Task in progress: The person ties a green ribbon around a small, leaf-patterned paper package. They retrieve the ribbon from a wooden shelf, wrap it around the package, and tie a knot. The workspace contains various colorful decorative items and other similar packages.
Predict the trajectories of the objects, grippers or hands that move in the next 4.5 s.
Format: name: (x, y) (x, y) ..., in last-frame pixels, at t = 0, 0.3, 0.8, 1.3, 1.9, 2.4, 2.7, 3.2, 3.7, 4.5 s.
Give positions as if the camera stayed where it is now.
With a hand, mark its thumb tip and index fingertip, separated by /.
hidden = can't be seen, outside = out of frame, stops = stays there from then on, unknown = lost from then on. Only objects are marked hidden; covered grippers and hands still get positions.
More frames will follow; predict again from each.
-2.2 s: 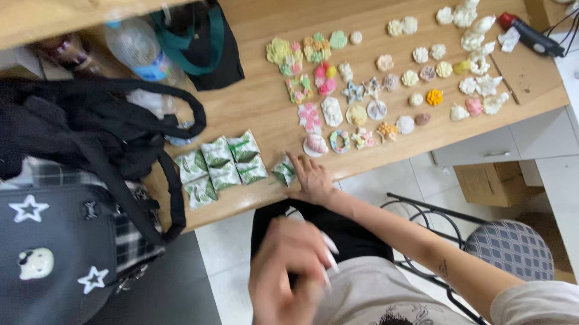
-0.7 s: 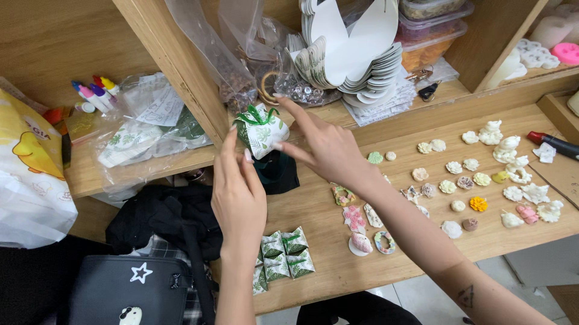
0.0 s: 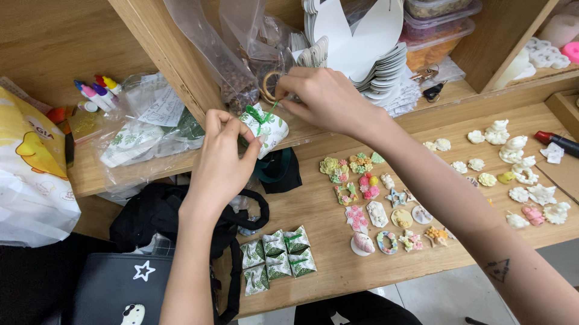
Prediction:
leaf-patterned paper package with green bow: (264, 128) (259, 125) (266, 125) (258, 128) (263, 132) (268, 126) (268, 126) (266, 125) (266, 123) (276, 126)
left hand: (257, 140)/(246, 142) (240, 139)/(232, 147) (247, 119)/(246, 121) (250, 143)/(248, 142) (251, 124)/(253, 126) (254, 123)/(252, 115) (252, 121)/(245, 114) (252, 138)/(243, 125) (242, 124)/(248, 130) (270, 128)/(271, 127)
right hand: (285, 105)/(286, 94) (287, 87)/(277, 78) (287, 112)/(279, 100) (286, 116)/(288, 109) (280, 135)/(280, 120) (283, 113)/(288, 104) (285, 112)/(291, 105) (290, 112)/(294, 105) (287, 121)/(286, 97) (289, 111)/(289, 104)

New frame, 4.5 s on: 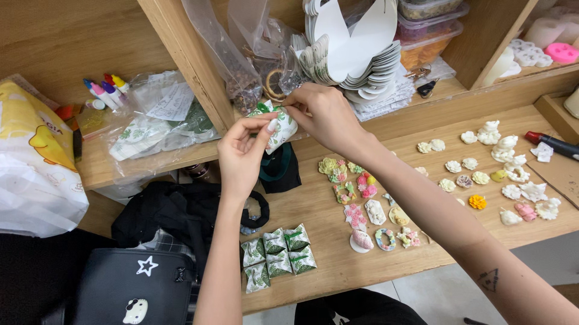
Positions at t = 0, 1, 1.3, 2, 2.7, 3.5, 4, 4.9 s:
leaf-patterned paper package with green bow: (276, 125) (278, 129) (276, 130) (268, 124) (266, 120) (266, 122) (265, 121) (261, 122)
left hand: (270, 127)/(272, 125) (268, 126)/(268, 116) (268, 126)/(264, 115) (267, 136)/(268, 130) (269, 136)/(269, 130) (263, 125)/(261, 119) (266, 124)/(264, 121) (261, 126)/(257, 123)
right hand: (289, 110)/(289, 103) (278, 116)/(274, 108) (277, 125)/(271, 118) (284, 118)/(273, 110) (281, 124)/(273, 116) (282, 125)/(281, 119) (283, 128)/(285, 122) (277, 130)/(275, 119)

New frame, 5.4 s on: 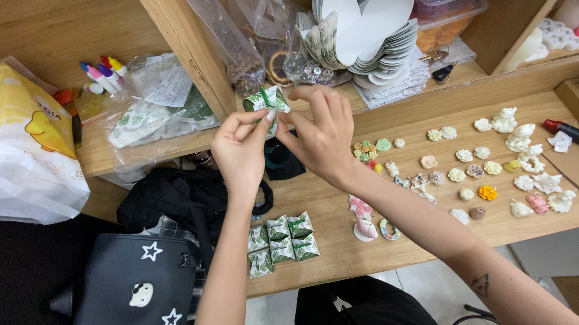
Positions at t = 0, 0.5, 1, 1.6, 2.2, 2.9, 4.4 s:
leaf-patterned paper package with green bow: (268, 107) (271, 112) (267, 116) (268, 121) (263, 121) (265, 120) (267, 117)
left hand: (268, 117)/(265, 114) (263, 117)/(247, 99) (251, 120)/(236, 102) (249, 122)/(241, 125) (246, 127)/(234, 136) (248, 123)/(229, 121) (252, 134)/(249, 126)
right hand: (282, 120)/(288, 117) (280, 119)/(278, 92) (268, 122)/(252, 100) (267, 124)/(254, 104) (255, 118)/(251, 103) (256, 107)/(252, 100) (265, 94)/(265, 90)

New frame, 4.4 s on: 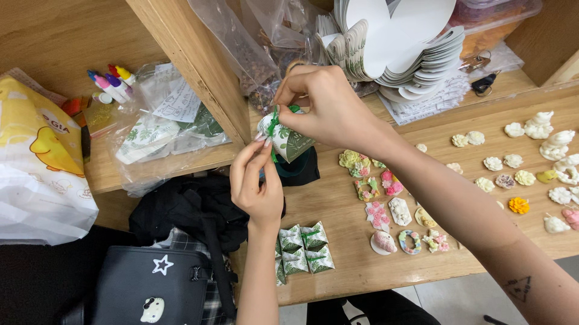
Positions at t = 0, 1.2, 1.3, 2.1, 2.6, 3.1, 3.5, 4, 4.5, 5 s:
leaf-patterned paper package with green bow: (286, 135) (289, 133) (296, 147) (328, 179) (324, 185) (312, 190) (313, 210) (319, 228) (337, 205) (310, 182)
left hand: (268, 150)/(266, 143) (305, 153)/(255, 117) (314, 160)/(261, 120) (337, 192)/(293, 154) (336, 196)/(291, 160) (327, 206)/(269, 162) (329, 219)/(284, 171) (324, 240)/(287, 201) (329, 259)/(307, 242) (313, 274)/(299, 265)
right hand: (285, 111)/(285, 106) (297, 145)/(280, 90) (304, 148)/(287, 92) (327, 172)/(310, 118) (323, 168)/(306, 137) (335, 204)/(306, 141) (334, 220)/(305, 158) (346, 243)/(319, 193) (358, 222)/(350, 192) (327, 195)/(314, 168)

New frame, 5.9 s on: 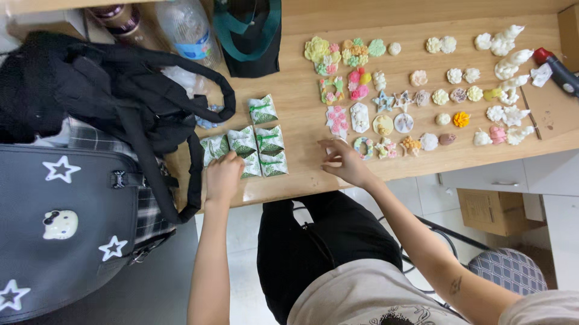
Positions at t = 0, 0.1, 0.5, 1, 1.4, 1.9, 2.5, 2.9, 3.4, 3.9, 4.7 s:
leaf-patterned paper package: (249, 164) (248, 169) (304, 188) outside outside (279, 44) stops
left hand: (242, 167)/(240, 167) (239, 170)/(237, 172) (248, 163)/(243, 163) outside outside unknown
right hand: (323, 168)/(321, 143) (327, 169)/(326, 145) (332, 177)/(330, 151) (329, 194)/(327, 164) (327, 195)/(323, 165) (289, 175)/(270, 143) unknown

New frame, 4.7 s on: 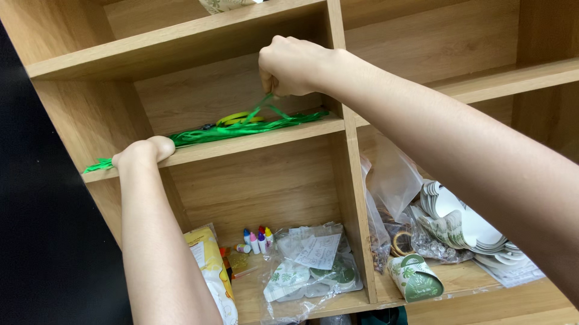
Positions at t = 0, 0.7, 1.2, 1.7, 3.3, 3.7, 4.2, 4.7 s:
single green ribbon strand: (267, 102) (289, 124) (298, 126) (308, 115) (394, 143) (465, 183) (543, 287) outside
left hand: (161, 146)/(151, 151) (167, 155)/(156, 158) (169, 156)/(156, 159) (163, 145)/(143, 140) (148, 149)/(129, 140) (140, 146)/(119, 134) (194, 218)/(170, 219) (330, 319)/(328, 313)
right hand: (284, 90)/(270, 89) (319, 123)/(327, 117) (324, 136)/(320, 122) (319, 89)/(332, 86) outside/(528, 4) outside/(569, 117) (568, 222)/(546, 225) outside

